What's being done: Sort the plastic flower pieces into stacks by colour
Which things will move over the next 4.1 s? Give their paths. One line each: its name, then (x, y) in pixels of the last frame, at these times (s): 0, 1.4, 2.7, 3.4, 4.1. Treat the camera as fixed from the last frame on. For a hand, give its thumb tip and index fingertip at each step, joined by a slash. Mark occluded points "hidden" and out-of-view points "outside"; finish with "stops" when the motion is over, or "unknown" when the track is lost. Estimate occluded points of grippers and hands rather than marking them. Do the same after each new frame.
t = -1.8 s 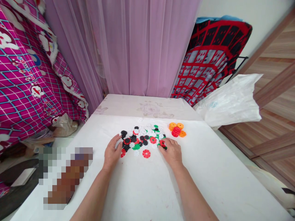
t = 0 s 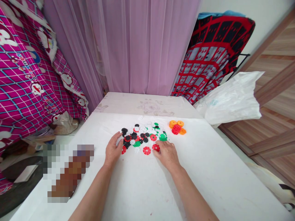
red flower piece: (156, 148) (146, 150) hidden hidden hidden
red flower piece: (153, 138) (153, 138) (147, 149) stops
right hand: (156, 149)/(156, 145) (148, 152)/(147, 144) (148, 152)/(147, 146) (147, 145)/(145, 143) (153, 138)/(151, 137)

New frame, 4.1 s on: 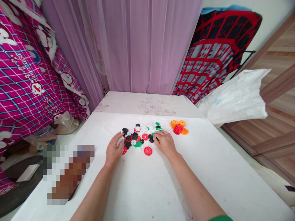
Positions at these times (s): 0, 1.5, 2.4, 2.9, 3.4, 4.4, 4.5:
red flower piece: (145, 137) (148, 149) (148, 150) (148, 150) (148, 150) hidden hidden
red flower piece: (137, 130) (137, 130) (137, 129) (137, 129) (139, 131) (148, 149) (148, 149)
right hand: (154, 138)/(152, 137) (148, 152)/(146, 146) (141, 132)/(138, 131) (138, 132)/(136, 130) (139, 134)/(138, 130) (150, 152)/(148, 149) (150, 153)/(148, 149)

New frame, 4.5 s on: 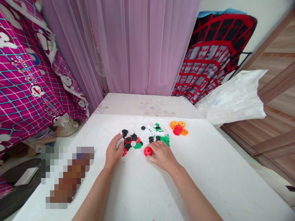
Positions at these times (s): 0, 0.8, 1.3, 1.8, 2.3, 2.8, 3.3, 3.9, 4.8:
red flower piece: (138, 141) (138, 141) (138, 141) (140, 139) (138, 139) (149, 151) stops
red flower piece: (128, 141) (128, 141) (128, 141) (128, 141) (128, 141) (128, 141) (128, 141) (128, 141) (143, 141)
left hand: (122, 141)/(123, 136) (122, 142)/(123, 135) (126, 143)/(128, 138) (124, 143)/(127, 138) (124, 143)/(127, 139) (122, 142)/(124, 137) (118, 141)/(121, 136) (114, 140)/(116, 134) (115, 140)/(116, 134)
right hand: (150, 155)/(148, 151) (132, 145)/(128, 142) (149, 138)/(146, 138) (143, 142)/(137, 138) (139, 142)/(139, 139) (151, 154)/(148, 149) (151, 153)/(148, 149) (136, 139)/(135, 139) (143, 145)/(142, 136)

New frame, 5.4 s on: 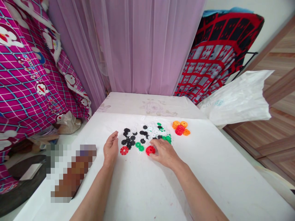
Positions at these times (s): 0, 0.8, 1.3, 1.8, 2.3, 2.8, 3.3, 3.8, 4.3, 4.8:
stack of red flower pieces: (150, 151) (150, 151) (150, 151) (150, 151) (150, 151) (150, 151) (156, 148) (187, 141) (187, 137) (187, 137)
red flower piece: (124, 150) (124, 150) (124, 152) (152, 145) (151, 149) hidden hidden hidden hidden hidden
left hand: (117, 138)/(117, 132) (113, 137)/(114, 133) (111, 136)/(110, 133) (112, 136)/(111, 133) (112, 136)/(112, 133) stops
right hand: (152, 153)/(150, 145) (156, 147)/(153, 148) (124, 156)/(123, 149) (153, 149)/(151, 140) (152, 152)/(151, 145) (151, 155)/(151, 142) (156, 153)/(156, 140) (185, 144)/(190, 134) (185, 139)/(192, 129) (193, 146)/(195, 137)

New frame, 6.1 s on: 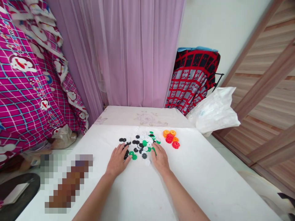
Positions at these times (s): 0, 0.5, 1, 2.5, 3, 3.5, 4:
left hand: (130, 155)/(128, 146) (128, 140)/(125, 135) (140, 131)/(139, 127) (133, 151)/(133, 144) (134, 161)/(131, 149) (128, 157)/(127, 148) (127, 158)/(128, 150)
right hand: (153, 150)/(151, 144) (152, 135)/(153, 131) (145, 131)/(143, 129) (151, 148)/(149, 148) (150, 158)/(144, 155) (151, 157)/(147, 156) (143, 152)/(147, 143)

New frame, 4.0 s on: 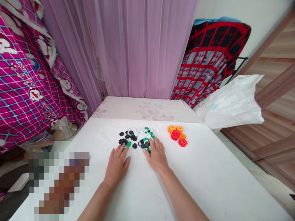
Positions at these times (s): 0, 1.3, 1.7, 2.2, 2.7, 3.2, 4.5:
white flower piece: hidden hidden hidden hidden (149, 150) (146, 149) (138, 162)
right hand: (145, 149)/(150, 139) (146, 154)/(144, 149) (146, 154)/(144, 148) (149, 152)/(147, 148) (148, 147)/(147, 143) (148, 151)/(145, 150) (146, 150)/(146, 146)

